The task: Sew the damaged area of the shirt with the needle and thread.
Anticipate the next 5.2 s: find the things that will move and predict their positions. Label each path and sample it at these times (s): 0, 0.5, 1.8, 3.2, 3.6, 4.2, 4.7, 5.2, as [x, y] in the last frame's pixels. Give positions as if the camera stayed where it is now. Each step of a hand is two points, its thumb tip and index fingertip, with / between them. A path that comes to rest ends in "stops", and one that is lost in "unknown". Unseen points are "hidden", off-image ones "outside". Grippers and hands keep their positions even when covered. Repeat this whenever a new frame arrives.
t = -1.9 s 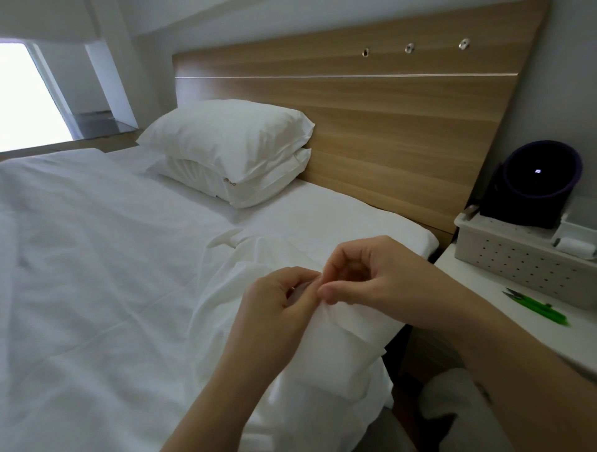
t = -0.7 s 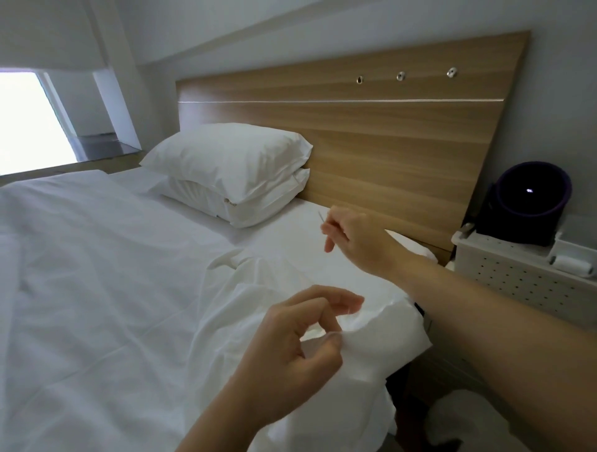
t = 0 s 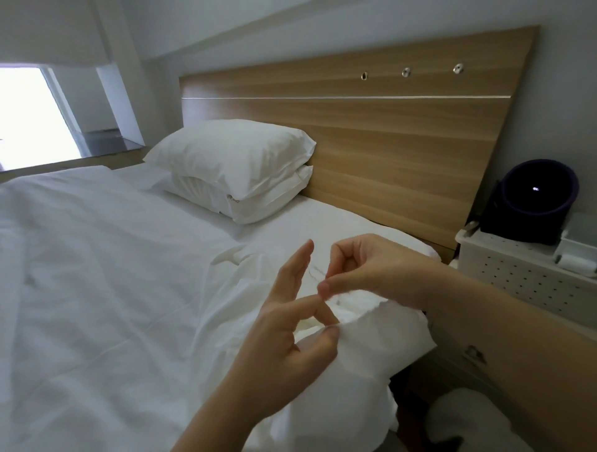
white shirt: [322, 377] [322, 390] [316, 371] [321, 360] [301, 328] [312, 390] [334, 382] [346, 327]
sewing needle with white thread: [320, 272] [360, 229] [361, 282] [386, 257] [379, 215] [388, 306] [396, 306] [397, 238]
left hand: [339, 332]/[345, 337] [337, 328]/[337, 338] [325, 294]/[333, 305] [336, 272]/[316, 287] [334, 212]/[322, 200] [355, 326]/[352, 332] [356, 291]/[364, 315] [374, 253]/[373, 255]
right hand: [315, 293]/[326, 285] [366, 233]/[370, 235] [356, 293]/[375, 286] [382, 272]/[399, 263] [378, 231]/[395, 220] [385, 313]/[404, 311] [397, 313]/[409, 310] [393, 245]/[408, 243]

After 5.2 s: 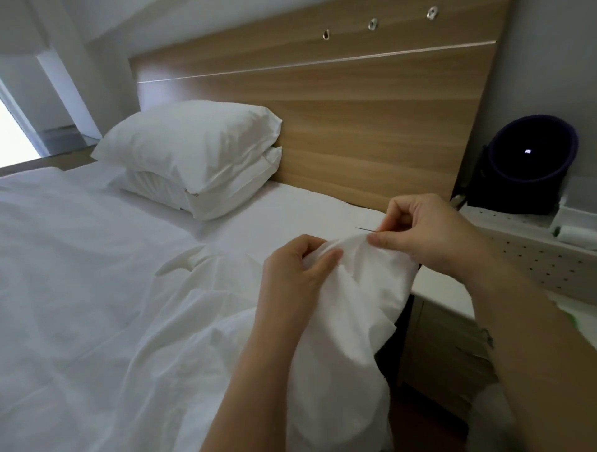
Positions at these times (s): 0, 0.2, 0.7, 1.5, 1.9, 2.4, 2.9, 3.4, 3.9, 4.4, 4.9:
white shirt: [308, 349] [332, 338] [329, 349] [321, 353] [328, 354] [331, 353] [332, 353] [337, 360] [336, 359] [334, 357] [361, 369]
sewing needle with white thread: [367, 229] [381, 236] [385, 239] [386, 235] [397, 234] [400, 243] [406, 243] [411, 243] [415, 244] [409, 252] [428, 262]
left hand: [339, 250]/[338, 253] [360, 253]/[351, 238] [364, 264]/[352, 261] [362, 259]/[359, 259] [368, 260]/[359, 265] [354, 253]/[344, 266] [359, 259]/[367, 270] [394, 279]/[384, 273] [373, 264]/[356, 277] [360, 260]/[351, 260] [375, 269]/[378, 275]
right hand: [362, 237]/[380, 235] [375, 243]/[389, 242] [379, 248]/[396, 247] [382, 243]/[401, 242] [393, 243]/[413, 242] [400, 251]/[417, 249] [404, 254]/[420, 251] [418, 257]/[422, 250] [417, 258]/[426, 253] [408, 263]/[425, 257] [440, 273]/[437, 261]

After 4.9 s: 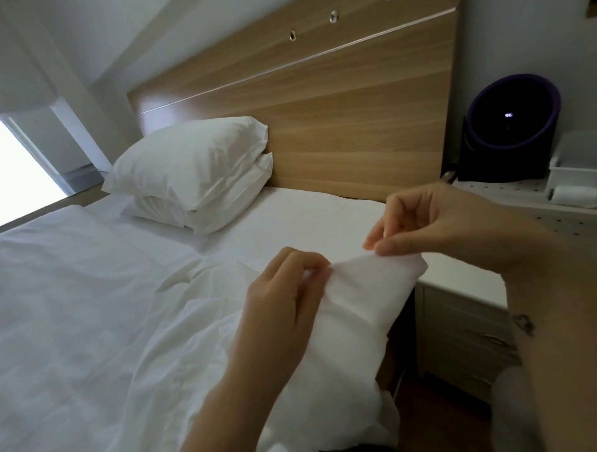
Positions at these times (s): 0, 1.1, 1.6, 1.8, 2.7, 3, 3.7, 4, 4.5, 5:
white shirt: [312, 363] [303, 379] [304, 379] [302, 379] [300, 380] [300, 380] [294, 373] [292, 373] [289, 362] [288, 365]
sewing needle with white thread: [372, 248] [339, 294] [341, 311] [332, 280] [340, 294] [340, 298] [335, 287] [339, 283] [315, 268] [315, 266]
left hand: [325, 262]/[329, 268] [316, 304]/[325, 302] [317, 303]/[324, 301] [317, 303]/[323, 302] [314, 300]/[319, 297] [316, 300]/[322, 299] [330, 285]/[331, 286] [330, 287]/[329, 290] [322, 277]/[326, 282] [318, 278]/[323, 285]
right hand: [381, 257]/[384, 246] [354, 283]/[333, 286] [351, 311]/[329, 311] [347, 269]/[322, 270] [353, 271]/[330, 268] [349, 277]/[329, 275] [315, 270]/[308, 257] [311, 266]/[299, 280] [305, 263]/[307, 266] [308, 247]/[304, 251]

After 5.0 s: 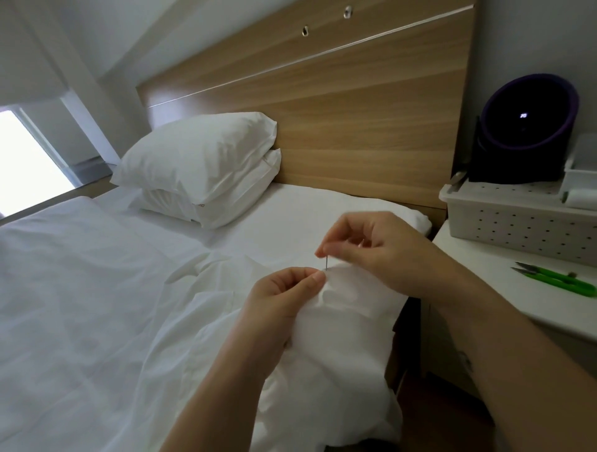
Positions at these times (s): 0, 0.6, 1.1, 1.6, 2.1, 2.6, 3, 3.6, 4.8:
white shirt: [298, 359] [306, 409] [224, 371] [280, 384] [281, 376] [284, 370] [282, 364] [275, 366] [274, 379]
sewing needle with white thread: [326, 261] [306, 174] [301, 83] [320, 164] [341, 249] [353, 124] [350, 37] [334, 233] hidden
left hand: [330, 273]/[333, 281] [357, 316]/[355, 322] [397, 347]/[389, 363] [322, 301]/[319, 312] [318, 287]/[304, 301] [306, 276]/[299, 292] [302, 278]/[300, 291] [303, 271]/[302, 286] [311, 282]/[322, 300]
right hand: [320, 243]/[316, 246] [305, 167]/[303, 175] [306, 67]/[311, 79] [328, 270]/[323, 257] [310, 275]/[312, 266] [338, 104]/[344, 108] outside [319, 247]/[315, 242] [354, 218]/[329, 209]

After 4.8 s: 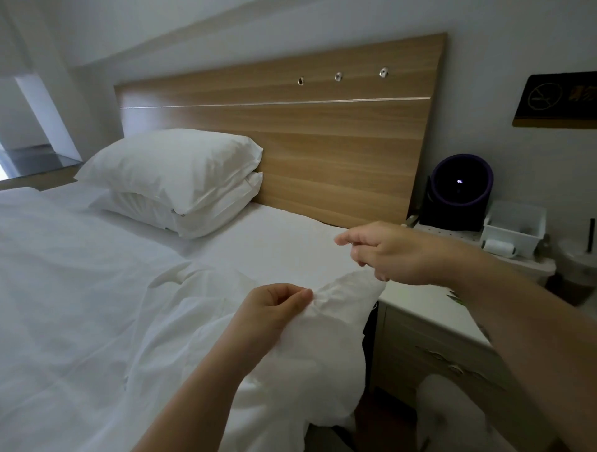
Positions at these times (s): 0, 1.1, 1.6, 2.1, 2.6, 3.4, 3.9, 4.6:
sewing needle with white thread: hidden [336, 258] [324, 285] [322, 288] [315, 286] hidden hidden [308, 259]
left hand: [311, 289]/[321, 302] [312, 285]/[325, 292] [312, 285]/[326, 289] [314, 286]/[326, 290] [307, 281]/[315, 290] [304, 280]/[316, 284] [309, 285]/[322, 287] [315, 285]/[324, 288]
right hand: [349, 243]/[328, 234] [328, 256]/[328, 259] [324, 282]/[326, 275] [324, 282]/[323, 276] [308, 277]/[307, 275] [315, 257]/[318, 263] [305, 269]/[323, 295] [309, 274]/[308, 284]

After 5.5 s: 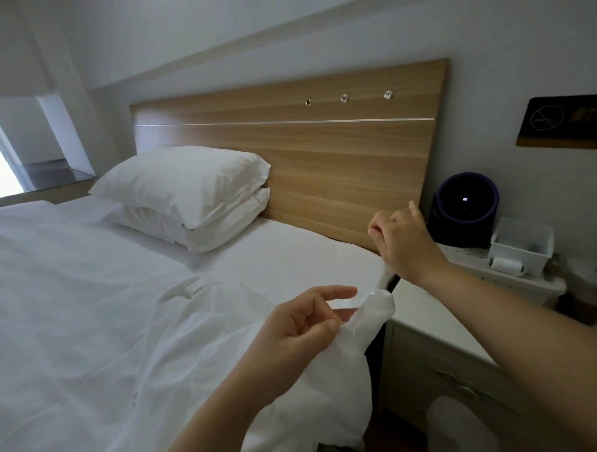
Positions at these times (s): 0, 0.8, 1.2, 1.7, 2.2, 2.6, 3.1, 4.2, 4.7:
white shirt: [303, 382] [299, 384] [297, 384] [298, 387] [293, 382] [292, 378] [290, 361] [288, 388] [270, 430]
sewing needle with white thread: [370, 233] [334, 263] [327, 276] [354, 242] [352, 243] [326, 303] [339, 255] [317, 238] [317, 218]
left hand: [340, 323]/[340, 341] [339, 327]/[340, 334] [338, 322]/[338, 331] [330, 323]/[332, 335] [318, 314]/[321, 328] [319, 304]/[319, 318] [305, 271]/[311, 277] [330, 339]/[312, 339] [306, 366]/[289, 356]
right hand: [374, 226]/[376, 233] [336, 275]/[339, 278] [320, 292]/[330, 286] [353, 240]/[363, 240] [351, 242]/[360, 242] [327, 307]/[333, 300] [343, 262]/[358, 257] [324, 241]/[336, 236] [317, 219]/[331, 219]

